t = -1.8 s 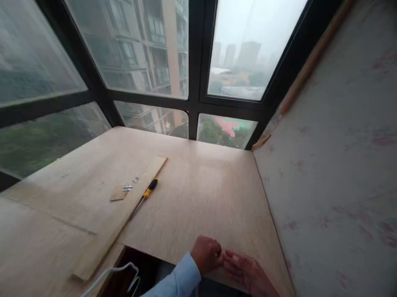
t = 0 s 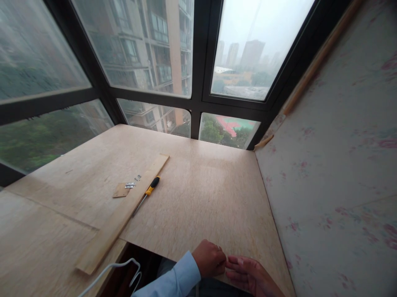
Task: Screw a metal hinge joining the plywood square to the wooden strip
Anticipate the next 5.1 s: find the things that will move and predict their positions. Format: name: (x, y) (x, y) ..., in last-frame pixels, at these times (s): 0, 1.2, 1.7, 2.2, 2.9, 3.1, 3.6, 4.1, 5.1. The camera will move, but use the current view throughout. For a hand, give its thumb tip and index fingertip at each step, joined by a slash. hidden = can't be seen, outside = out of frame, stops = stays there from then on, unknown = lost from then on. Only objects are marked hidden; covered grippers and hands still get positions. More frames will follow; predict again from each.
left hand: (222, 265)/(219, 266) (221, 245)/(218, 250) (222, 249)/(219, 252) (214, 251)/(214, 252) (218, 272)/(219, 277) (214, 284)/(217, 284) outside/(206, 288) (134, 246)/(137, 250) (111, 245)/(97, 235)
right hand: (241, 258)/(229, 260) (240, 251)/(229, 246) (236, 253)/(225, 249) (233, 252)/(224, 248) (213, 233)/(208, 228) (198, 228)/(195, 223) (156, 217)/(160, 213) (154, 209)/(157, 206) (153, 203)/(155, 203)

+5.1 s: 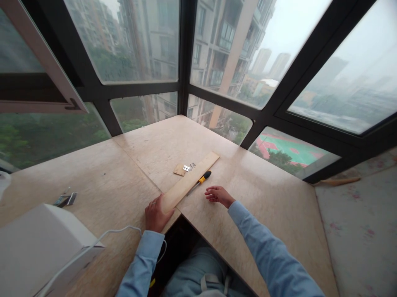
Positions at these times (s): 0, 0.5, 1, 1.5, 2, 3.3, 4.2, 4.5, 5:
long wooden strip: (186, 184) (188, 183) (195, 179) (243, 188) (317, 238) (341, 268) (339, 268) (322, 260) (301, 232)
left hand: (170, 208)/(163, 194) (174, 207)/(163, 199) (178, 212)/(165, 204) (225, 241)/(211, 214) outside/(270, 268) outside/(298, 292) outside outside/(283, 285) (234, 248)/(236, 240)
right hand: (207, 190)/(207, 191) (196, 186)/(196, 189) (199, 174)/(199, 177) (249, 179)/(245, 181) (313, 217)/(306, 219) unknown

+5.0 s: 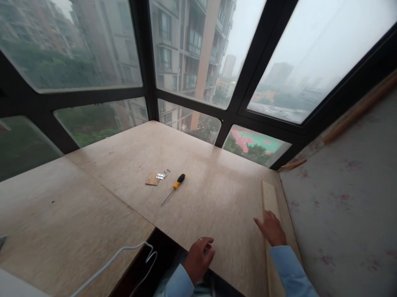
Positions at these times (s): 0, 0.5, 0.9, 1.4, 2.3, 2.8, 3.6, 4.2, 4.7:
small metal hinge: (161, 176) (161, 176) (161, 176) (161, 177) (160, 179) (159, 180) (156, 181) (185, 193) (209, 209)
left hand: (212, 251)/(214, 242) (186, 231)/(190, 229) (185, 232)/(190, 229) (185, 234)/(190, 231) (185, 234)/(190, 231) (185, 234)/(190, 231) (185, 234)/(190, 231) (186, 230)/(189, 230) (206, 214)/(204, 215)
right hand: (255, 217)/(256, 215) (174, 185)/(172, 189) (156, 180)/(157, 175) unknown

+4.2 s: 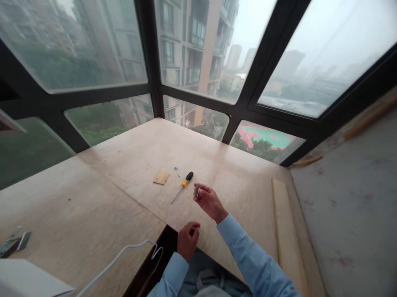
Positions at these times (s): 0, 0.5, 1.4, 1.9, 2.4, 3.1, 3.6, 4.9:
small metal hinge: (197, 192) (222, 209) (282, 250) (273, 243) (254, 230) (265, 235) (268, 223) (260, 217)
left hand: (197, 227)/(200, 227) (218, 213)/(216, 213) (278, 248)/(273, 250) (271, 245)/(265, 248) (259, 238)/(257, 240) (268, 237)/(263, 245) (270, 225)/(267, 232) (267, 222)/(265, 223)
right hand: (198, 191)/(195, 185) (225, 208)/(222, 204) (288, 251)/(280, 240) (281, 246)/(277, 238) (258, 232)/(259, 227) (266, 234)/(256, 227) (269, 223)/(262, 220) (263, 215)/(256, 214)

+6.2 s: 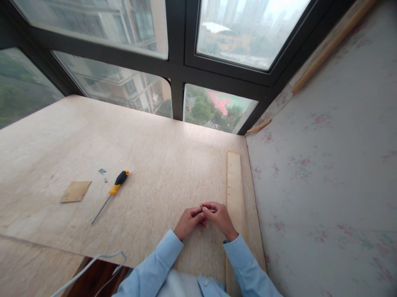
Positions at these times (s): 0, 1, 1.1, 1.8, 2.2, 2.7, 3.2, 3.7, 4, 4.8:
small metal hinge: (202, 209) (203, 211) (202, 211) (205, 220) (203, 231) (203, 241) (190, 254) (190, 248) (191, 250) (183, 246)
left hand: (208, 214)/(208, 217) (202, 211)/(201, 214) (202, 211)/(201, 215) (206, 219)/(203, 225) (206, 233)/(202, 238) (205, 240)/(202, 246) (191, 256)/(189, 259) (186, 252)/(184, 256) (190, 249)/(189, 254) (182, 250)/(183, 252)
right hand: (203, 208)/(200, 206) (206, 208)/(203, 210) (205, 209)/(203, 210) (205, 217)/(207, 220) (206, 231)/(207, 233) (205, 240)/(205, 241) (192, 252)/(193, 254) (192, 250)/(194, 250) (193, 251)/(193, 253) (185, 245)/(188, 242)

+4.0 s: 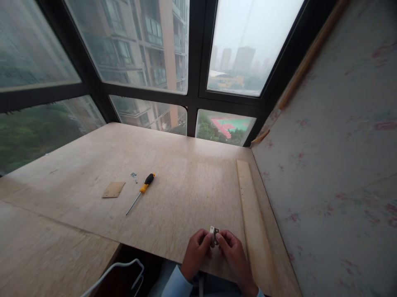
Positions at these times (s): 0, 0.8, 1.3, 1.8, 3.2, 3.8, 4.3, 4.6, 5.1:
small metal hinge: (213, 236) (206, 232) (205, 233) (209, 231) (206, 222) (234, 196) (237, 198) stops
left hand: (213, 232)/(212, 243) (206, 232)/(206, 240) (206, 232)/(206, 239) (209, 231)/(209, 237) (208, 225)/(205, 224) (239, 199)/(233, 196) (241, 201)/(234, 197) (241, 201)/(234, 198) (237, 202)/(235, 198)
right hand: (216, 234)/(215, 242) (209, 229)/(209, 232) (208, 230)/(210, 235) (211, 230)/(213, 235) (243, 240)/(255, 222) (247, 245)/(254, 227) (248, 246)/(255, 227) (249, 246)/(255, 228) (239, 207)/(237, 196)

